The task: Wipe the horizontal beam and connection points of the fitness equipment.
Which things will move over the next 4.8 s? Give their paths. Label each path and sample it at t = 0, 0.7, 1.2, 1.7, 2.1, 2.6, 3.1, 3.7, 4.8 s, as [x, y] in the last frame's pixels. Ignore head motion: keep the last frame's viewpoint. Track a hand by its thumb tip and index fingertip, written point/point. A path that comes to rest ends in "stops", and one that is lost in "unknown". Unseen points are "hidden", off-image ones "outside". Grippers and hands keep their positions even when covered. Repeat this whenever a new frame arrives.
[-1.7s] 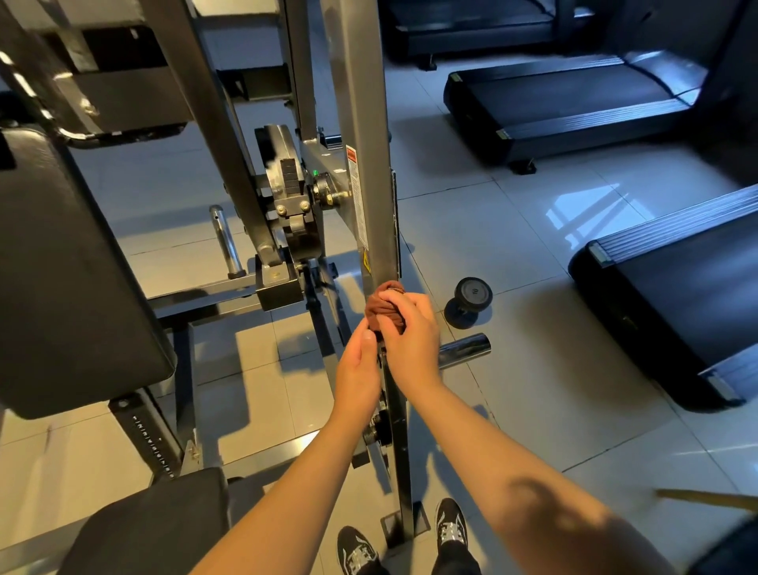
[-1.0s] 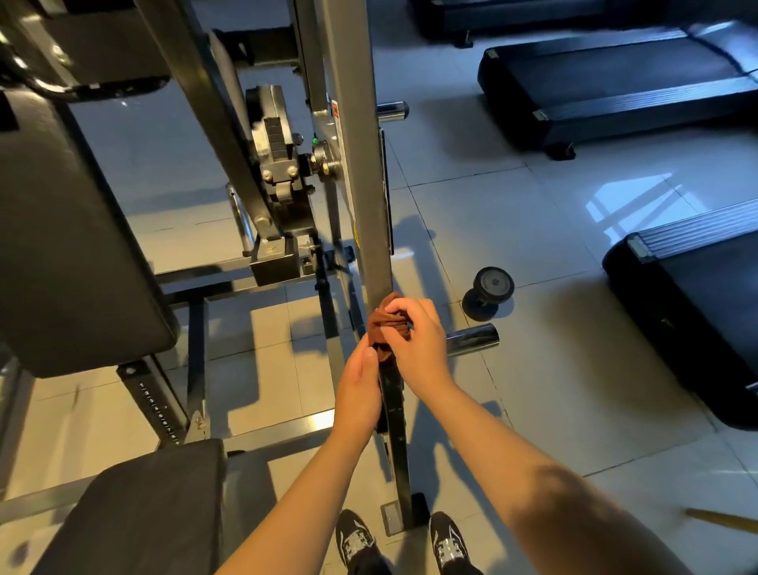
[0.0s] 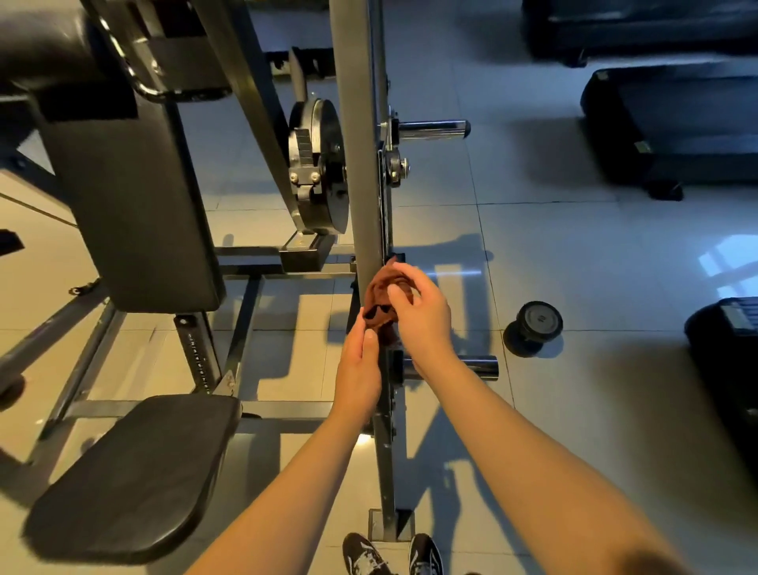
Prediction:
reddish-brown cleaning cloth: [384, 296] [393, 297] [392, 310] [394, 320] [396, 322] [379, 307] [390, 310] [388, 326] [380, 341]
left hand: [371, 329]/[375, 303] [390, 328]/[370, 311] [395, 335]/[370, 320] [392, 335]/[370, 320] [390, 333]/[373, 316] [379, 326]/[387, 299] [386, 329]/[392, 305] [380, 335]/[395, 313] [354, 334]/[362, 315]
right hand: [397, 289]/[391, 269] [395, 292]/[391, 271] [398, 300]/[390, 283] [396, 310]/[386, 307] [397, 320]/[388, 307] [382, 306]/[370, 301] [392, 304]/[388, 291] [387, 327]/[391, 317] [381, 344]/[380, 337]

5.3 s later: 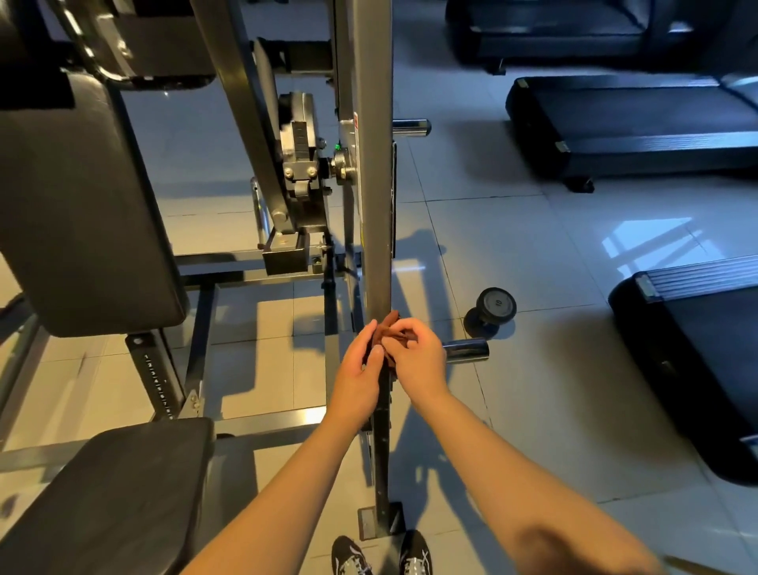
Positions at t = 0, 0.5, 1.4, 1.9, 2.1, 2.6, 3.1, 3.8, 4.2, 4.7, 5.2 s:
reddish-brown cleaning cloth: [388, 334] [350, 322] [372, 335] [372, 347] [380, 383] [381, 378] [383, 364] [393, 397] [389, 398] [417, 379] [377, 374]
left hand: [379, 346]/[374, 320] [347, 330]/[353, 306] [382, 361]/[394, 333] [384, 360]/[386, 343] [384, 391]/[387, 380] [386, 371]/[382, 368] [388, 369]/[368, 360] [398, 392]/[380, 384] [395, 394]/[380, 383] [411, 389]/[403, 372] [399, 416]/[378, 412]
right hand: [386, 339]/[385, 332] [392, 316]/[387, 307] [404, 348]/[396, 337] [409, 369]/[401, 357] [402, 370]/[394, 356] [398, 368]/[389, 359] [406, 359]/[387, 342] [418, 366]/[399, 355] [418, 368]/[400, 358] [424, 380]/[411, 380] [393, 389]/[374, 380]

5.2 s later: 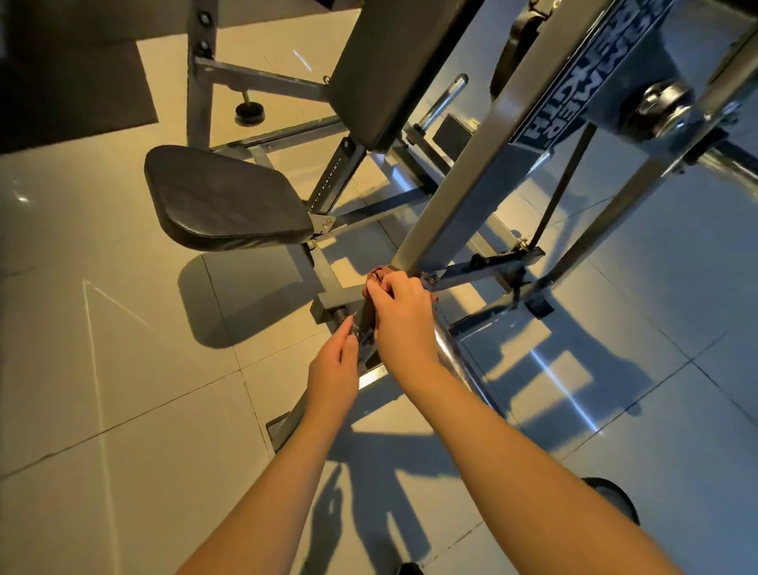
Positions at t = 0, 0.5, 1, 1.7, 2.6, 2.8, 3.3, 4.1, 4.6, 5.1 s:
reddish-brown cleaning cloth: [381, 285] [376, 298] [351, 327] [352, 315] [362, 347] [365, 318] [366, 321] [341, 352] [352, 331] [369, 309]
left hand: [348, 334]/[346, 315] [342, 351]/[345, 331] [342, 347]/[357, 342] [351, 330]/[360, 324] [345, 338]/[349, 309] [345, 337]/[348, 308] [341, 337]/[342, 308] [328, 358]/[331, 335] [336, 356]/[339, 330] [350, 338]/[350, 310]
right hand: [374, 313]/[372, 282] [357, 323]/[360, 301] [349, 342]/[348, 321] [349, 316]/[347, 303] [351, 328]/[349, 317] [361, 308]/[370, 286] [362, 310]/[370, 283] [340, 357]/[334, 331] [352, 326]/[357, 300] [374, 299]/[378, 273]

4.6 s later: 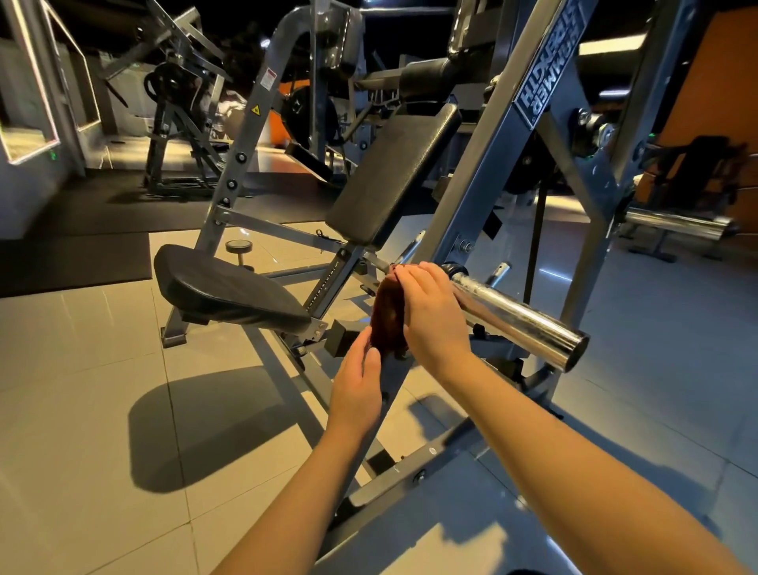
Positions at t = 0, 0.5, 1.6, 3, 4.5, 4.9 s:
reddish-brown cleaning cloth: [390, 313] [410, 275] [382, 349] [410, 314] [366, 410] [369, 408]
left hand: [371, 348]/[371, 324] [387, 320]/[384, 297] [379, 336]/[370, 308] [403, 308]/[405, 283] [359, 401]/[357, 375] [360, 398]/[356, 373]
right hand: [390, 305]/[395, 273] [416, 257]/[417, 232] [390, 322]/[377, 307] [443, 260]/[432, 265] [402, 390]/[395, 371] [388, 402]/[381, 388]

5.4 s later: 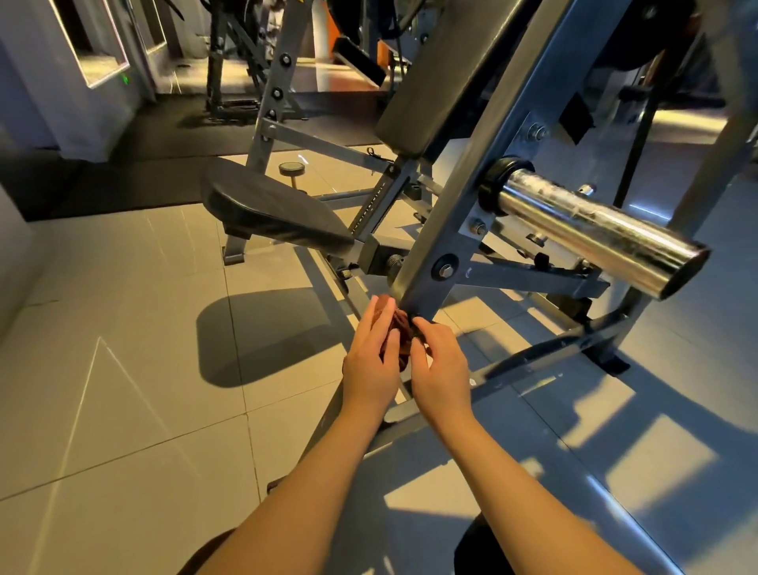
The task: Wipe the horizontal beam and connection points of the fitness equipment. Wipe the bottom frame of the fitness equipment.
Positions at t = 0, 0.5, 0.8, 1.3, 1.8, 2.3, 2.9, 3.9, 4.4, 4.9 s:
reddish-brown cleaning cloth: [399, 327] [410, 313] [385, 363] [392, 345] [357, 393] [338, 434] [281, 478] [272, 473] [276, 465] [282, 452]
left hand: [391, 328]/[389, 296] [402, 315]/[399, 284] [369, 349]/[368, 324] [379, 333]/[379, 305] [354, 377]/[342, 364] [319, 406]/[320, 393] [255, 435]/[262, 439] [186, 436]/[201, 433] [222, 453]/[204, 435] [240, 441]/[247, 421]
right hand: [417, 335]/[414, 318] [418, 334]/[413, 313] [412, 335]/[401, 321] [407, 342]/[400, 323] [365, 391]/[361, 365] [347, 399]/[335, 398] [321, 411]/[318, 402] [290, 419]/[275, 417] [294, 418]/[274, 396] [279, 418]/[272, 399]

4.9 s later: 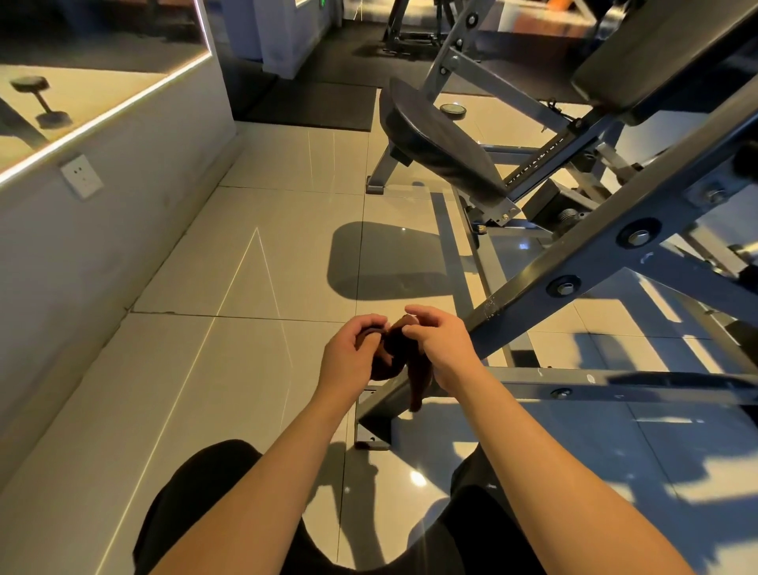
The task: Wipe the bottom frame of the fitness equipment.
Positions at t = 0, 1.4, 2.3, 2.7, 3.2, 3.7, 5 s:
reddish-brown cleaning cloth: [402, 353] [459, 331] [474, 306] [416, 361] [408, 364] [438, 347] [425, 366]
left hand: [373, 330]/[382, 316] [443, 311]/[455, 295] [416, 350]/[421, 340] [406, 371]/[415, 363] [400, 368]/[405, 353] [445, 358]/[447, 332] [424, 372]/[425, 347]
right hand: [406, 325]/[404, 308] [478, 323]/[461, 302] [474, 338]/[479, 297] [427, 381]/[420, 361] [411, 376]/[406, 353] [458, 355]/[454, 353] [450, 358]/[454, 372]

